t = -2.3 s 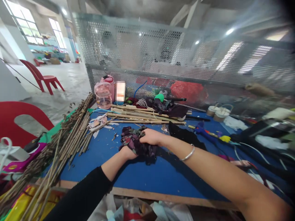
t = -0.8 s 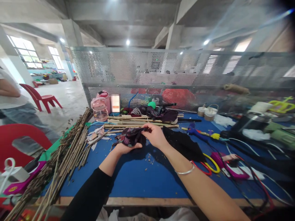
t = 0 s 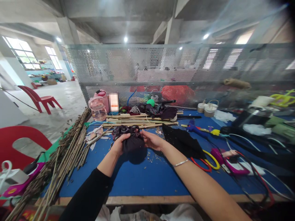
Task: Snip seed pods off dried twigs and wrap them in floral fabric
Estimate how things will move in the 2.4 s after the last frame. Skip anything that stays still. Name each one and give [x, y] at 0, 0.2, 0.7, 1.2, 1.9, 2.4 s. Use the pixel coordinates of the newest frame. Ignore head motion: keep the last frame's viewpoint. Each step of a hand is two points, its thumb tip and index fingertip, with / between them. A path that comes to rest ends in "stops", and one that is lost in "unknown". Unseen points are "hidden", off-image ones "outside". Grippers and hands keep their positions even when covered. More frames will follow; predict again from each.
dark floral fabric bundle of seed pods: [132, 140] [133, 138] [135, 140] [133, 140] [136, 139] [139, 135]
left hand: [131, 134]/[136, 132] [132, 133]/[133, 130] [137, 140]/[138, 136] [137, 142]/[136, 135] [144, 146]/[143, 138] [153, 138]/[149, 137]
right hand: [141, 131]/[138, 136] [142, 139]/[142, 134] [143, 140]/[144, 136] [148, 122]/[149, 121] [139, 154]/[134, 141] [137, 150]/[134, 145]

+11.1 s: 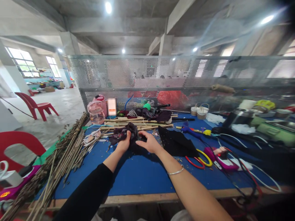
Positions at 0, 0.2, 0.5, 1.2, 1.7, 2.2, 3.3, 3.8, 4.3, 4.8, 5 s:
dark floral fabric bundle of seed pods: [129, 135] [132, 138] [131, 138] [132, 164] [133, 161] [138, 156] [141, 157] [140, 157] [135, 156] [134, 159] [135, 154]
right hand: [138, 142]/[138, 137] [138, 141]/[138, 140] [145, 144]/[142, 145] [140, 144]/[143, 141] [146, 140]/[150, 144] [141, 136]/[145, 135] [161, 152]/[169, 153] [165, 151]/[165, 150] [132, 135]/[134, 131] [141, 141]/[135, 130] [145, 178]/[133, 171]

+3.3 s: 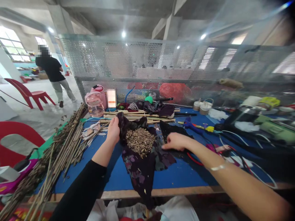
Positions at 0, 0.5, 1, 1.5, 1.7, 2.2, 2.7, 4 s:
dark floral fabric bundle of seed pods: [142, 152] [142, 152] [137, 151] [136, 155] [137, 150] [136, 132] [138, 142] [137, 133]
left hand: [119, 116]/[121, 117] [120, 122]/[122, 120] [130, 121]/[130, 118] [144, 129]/[146, 128] [146, 131]/[147, 134] [139, 127]/[140, 133] [136, 155]/[146, 153] [132, 124]/[136, 120]
right hand: [162, 147]/[171, 148] [167, 147]/[167, 146] [134, 131]/[136, 126] [144, 137]/[138, 126] [148, 175]/[135, 168] [135, 143]/[135, 143] [148, 114]/[151, 120] [146, 129]/[150, 129]

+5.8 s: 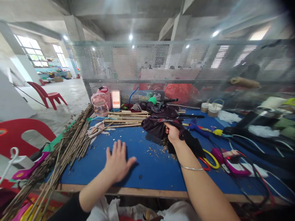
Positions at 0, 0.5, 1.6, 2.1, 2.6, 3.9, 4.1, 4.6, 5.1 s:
dark floral fabric bundle of seed pods: [159, 129] [158, 128] [150, 130] [151, 126] [150, 127] [149, 133] [148, 134] [146, 138] [144, 137]
left hand: [133, 156]/[124, 143] [152, 146]/[149, 144] [139, 135]/[142, 139] [141, 133]/[140, 135] [129, 125]/[129, 126] [138, 141]/[139, 136] [134, 133]/[137, 132] [137, 133]/[138, 132] [142, 141]/[142, 128]
right hand: [162, 121]/[167, 127] [163, 121]/[169, 127] [154, 124]/[155, 129] [158, 122]/[159, 126] [157, 121]/[157, 126] [153, 125]/[155, 131] [153, 126]/[155, 130] [141, 138]/[139, 136] [141, 138]/[141, 135]

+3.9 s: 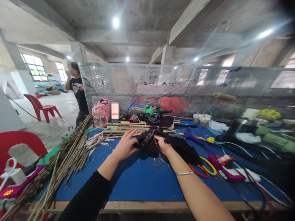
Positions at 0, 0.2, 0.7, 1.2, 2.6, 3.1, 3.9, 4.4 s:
dark floral fabric bundle of seed pods: [148, 142] [148, 142] [146, 146] [145, 146] [145, 144] [141, 147] [134, 140] [123, 138]
left hand: [138, 150]/[139, 145] [134, 142]/[137, 141] [138, 142]/[138, 141] [143, 149]/[141, 137] [142, 145]/[143, 137] [144, 152]/[145, 144] [136, 139]/[136, 136] [123, 130]/[122, 127]
right hand: [152, 134]/[154, 139] [152, 134]/[154, 139] [141, 146]/[140, 145] [141, 146]/[141, 144] [143, 142]/[142, 142] [139, 147]/[138, 148] [134, 153]/[132, 140] [137, 160]/[138, 161]

